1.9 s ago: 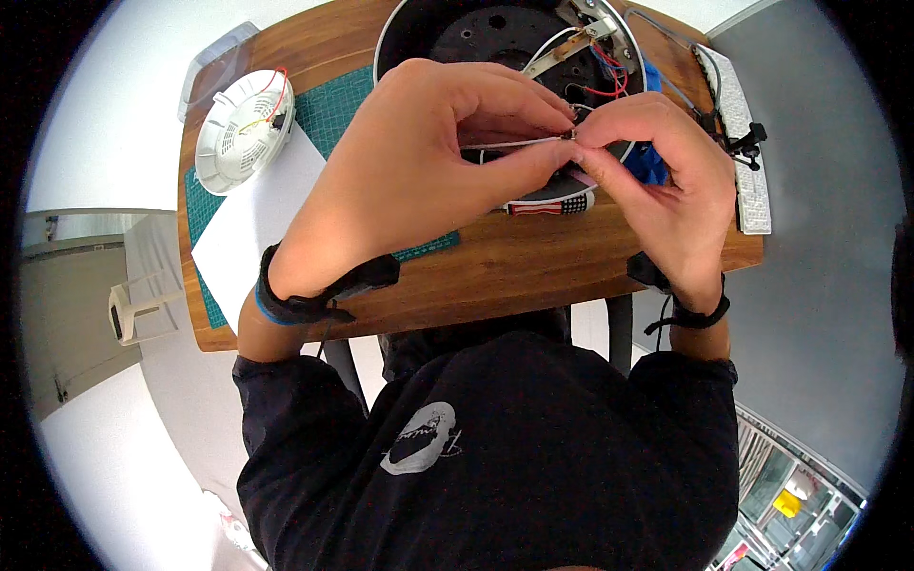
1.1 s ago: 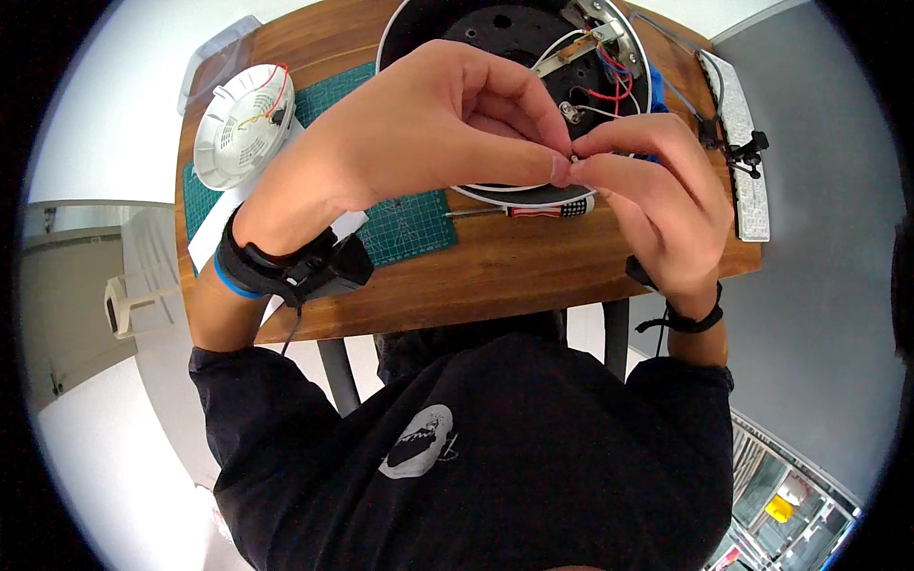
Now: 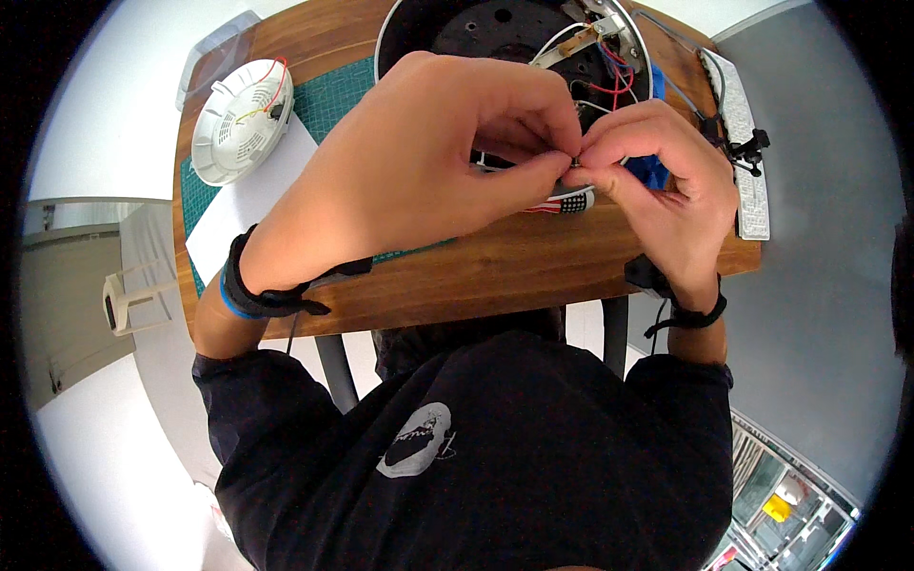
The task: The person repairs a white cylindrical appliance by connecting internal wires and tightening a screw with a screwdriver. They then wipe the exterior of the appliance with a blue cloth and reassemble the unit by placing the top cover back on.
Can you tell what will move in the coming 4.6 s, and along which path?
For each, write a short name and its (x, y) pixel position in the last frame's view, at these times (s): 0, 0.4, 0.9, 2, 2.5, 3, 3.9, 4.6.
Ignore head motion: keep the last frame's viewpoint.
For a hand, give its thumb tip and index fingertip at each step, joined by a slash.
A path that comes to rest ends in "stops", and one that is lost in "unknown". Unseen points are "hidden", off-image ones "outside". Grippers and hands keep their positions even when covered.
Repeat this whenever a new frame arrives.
white sleeved wire: (488, 167) (477, 165) (463, 161) (510, 122) (490, 120) (517, 129) (518, 134) (562, 146)
left hand: (545, 165)/(558, 153) (531, 158)/(550, 146) (527, 158)/(546, 141) (511, 145)/(532, 113) (487, 144)/(495, 96) (519, 135)/(525, 111) (531, 140)/(543, 107) (558, 141)/(557, 116)
right hand: (570, 168)/(588, 152) (564, 164)/(590, 143) (560, 157)/(581, 138) (563, 147)/(574, 132) (560, 157)/(568, 138) (553, 156)/(557, 138) (573, 158)/(584, 141) (574, 146)/(578, 132)

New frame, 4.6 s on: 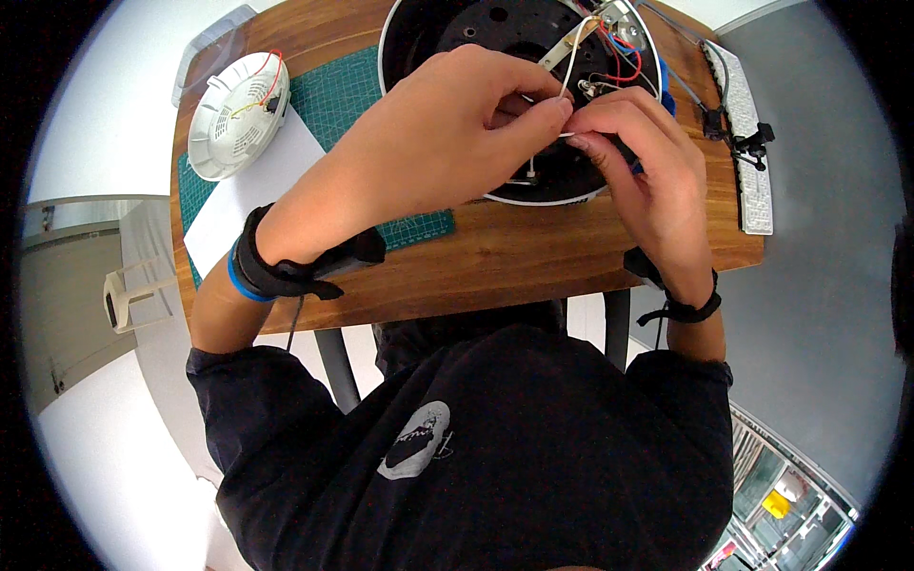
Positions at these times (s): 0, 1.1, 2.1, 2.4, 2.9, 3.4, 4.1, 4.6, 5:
white sleeved wire: (563, 136) hidden hidden hidden (499, 119) (504, 125) (512, 119) stops
left hand: (559, 130)/(557, 105) (542, 134)/(556, 116) (542, 127)/(557, 108) (541, 125)/(557, 106) (539, 128)/(553, 103) (540, 127)/(555, 105) (551, 138)/(560, 123) (562, 138)/(574, 125) (566, 134)/(565, 125)

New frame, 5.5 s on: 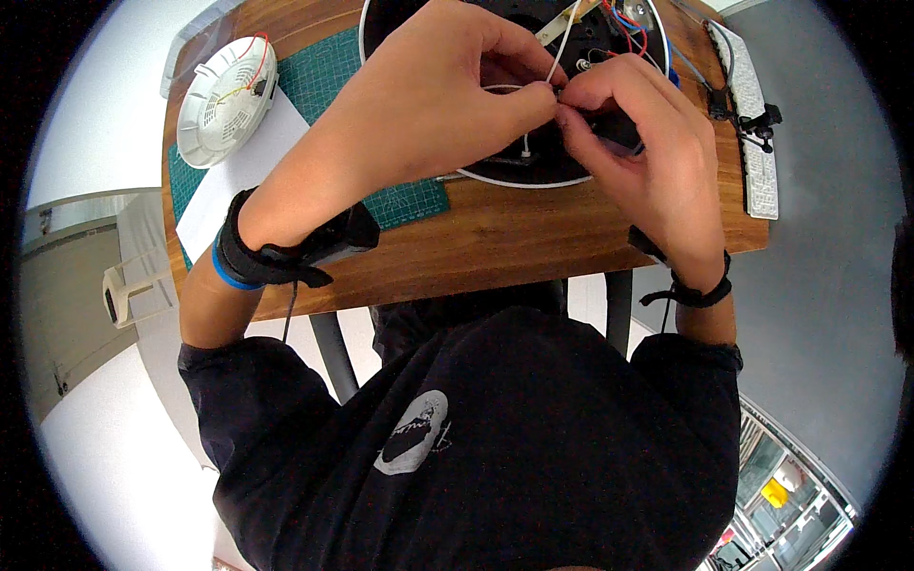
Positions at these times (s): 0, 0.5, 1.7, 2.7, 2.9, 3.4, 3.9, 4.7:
stars-and-stripes screwdriver: hidden hidden hidden hidden hidden hidden (577, 188) (780, 140)
left hand: (560, 100)/(561, 100) (566, 93)/(563, 97) (538, 90)/(542, 78) (534, 95)/(546, 81) (534, 99)/(547, 83) (536, 97)/(552, 84) (529, 95)/(545, 87) (534, 126)/(545, 91)
right hand: (567, 113)/(577, 97) (570, 113)/(581, 96) (568, 116)/(572, 98) (576, 115)/(576, 94) (572, 115)/(578, 97) (628, 241)/(624, 206) (574, 195)/(566, 137) (873, 190)/(826, 70)

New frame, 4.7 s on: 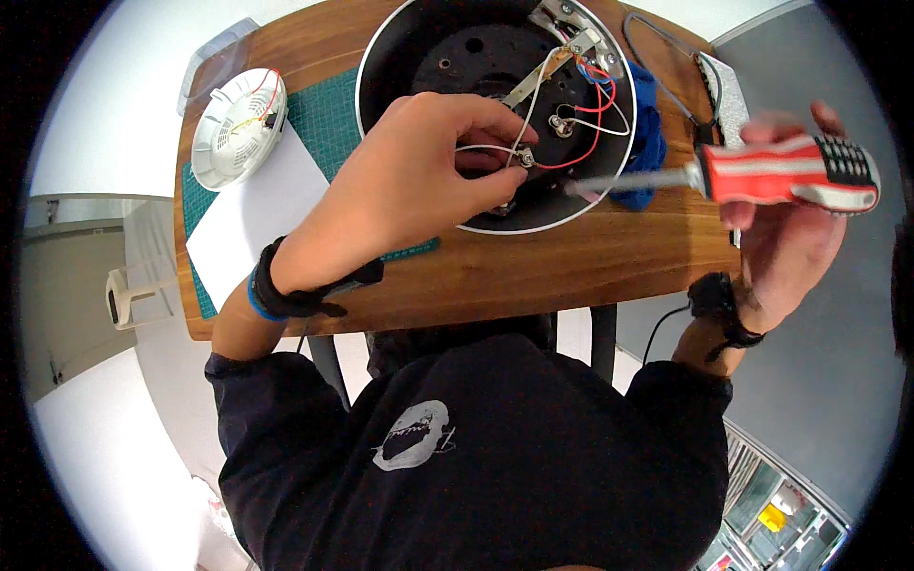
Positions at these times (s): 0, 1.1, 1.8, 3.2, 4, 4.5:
stars-and-stripes screwdriver: (743, 174) (666, 134) (667, 133) (654, 130) (651, 126) (652, 156)
right hand: (836, 212)/(797, 94) (699, 160)/(715, 53) (696, 151)/(718, 44) (734, 140)/(806, 47) (729, 160)/(803, 84) (736, 237)/(802, 112)

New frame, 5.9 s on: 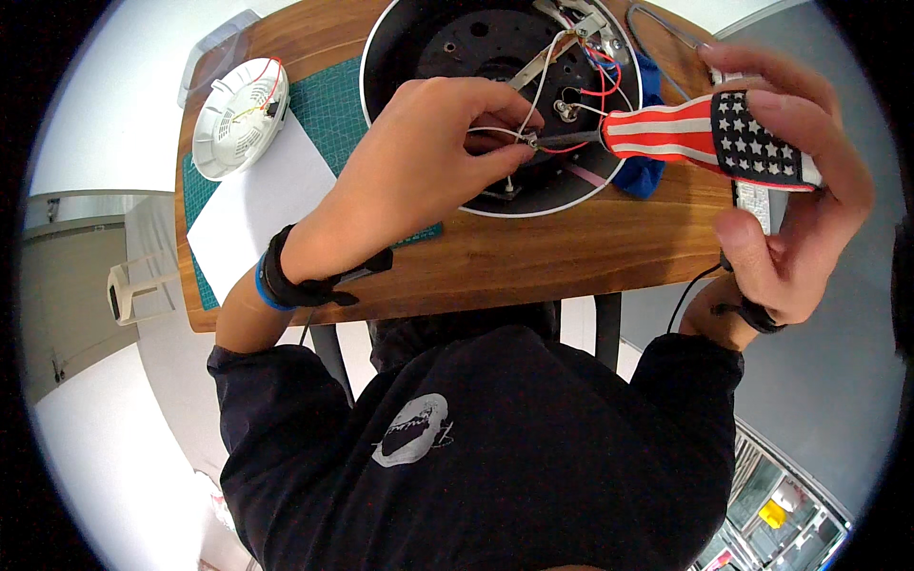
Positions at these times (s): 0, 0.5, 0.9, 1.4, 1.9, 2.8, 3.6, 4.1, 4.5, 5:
stars-and-stripes screwdriver: (664, 133) (675, 157) (678, 154) (681, 156) (681, 161) (660, 133) (645, 149) (641, 175) (636, 193) (666, 243)
white sleeved wire: (490, 128) (490, 127) (489, 127) (486, 127) (488, 127) (494, 128) (503, 129) stops
right hand: (715, 210)/(745, 83) (741, 234)/(778, 101) (761, 227)/(800, 116) (759, 198)/(772, 147) (739, 210)/(782, 162) (772, 167)/(760, 90) (727, 219)/(778, 89) (724, 288)/(771, 136) (702, 305)/(765, 153) (696, 303)/(771, 154)

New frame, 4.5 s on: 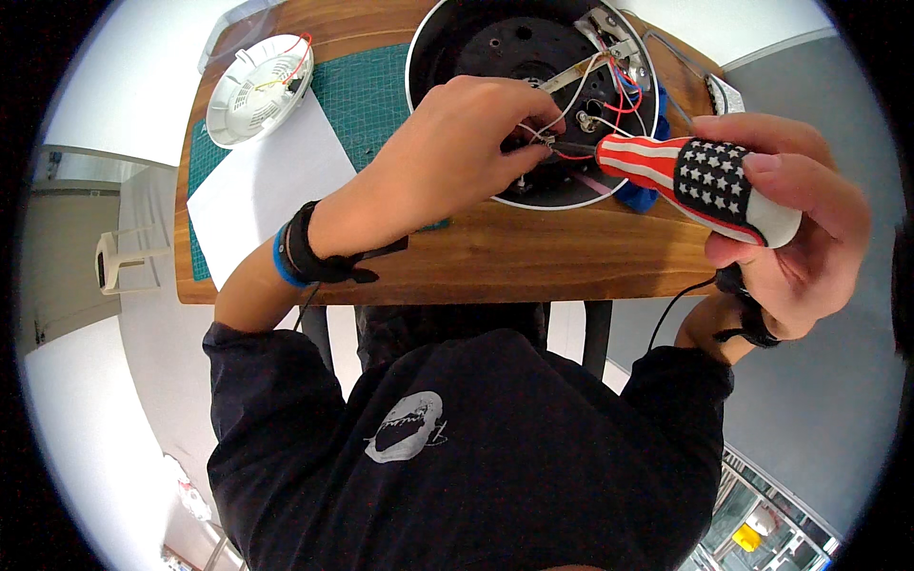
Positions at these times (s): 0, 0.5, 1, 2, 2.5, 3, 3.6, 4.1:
stars-and-stripes screwdriver: (650, 163) (671, 210) (707, 225) (428, 188) (422, 184) (411, 166) stops
white sleeved wire: (527, 128) (524, 129) (527, 124) (477, 120) (477, 120) (477, 120) (514, 120) (516, 67)
left hand: (538, 148)/(551, 122) (540, 151)/(551, 124) (536, 145)/(554, 110) (347, 206)/(353, 141) (366, 175)/(379, 135) (365, 142)/(387, 97) (462, 156)/(478, 87) (472, 127)/(491, 88)
right hand: (699, 274)/(750, 145) (693, 277)/(756, 152) (771, 282)/(824, 190) (475, 231)/(468, 227) (473, 231)/(445, 213) (571, 188)/(507, 121) (552, 101)/(560, 86) (558, 80)/(565, 64)

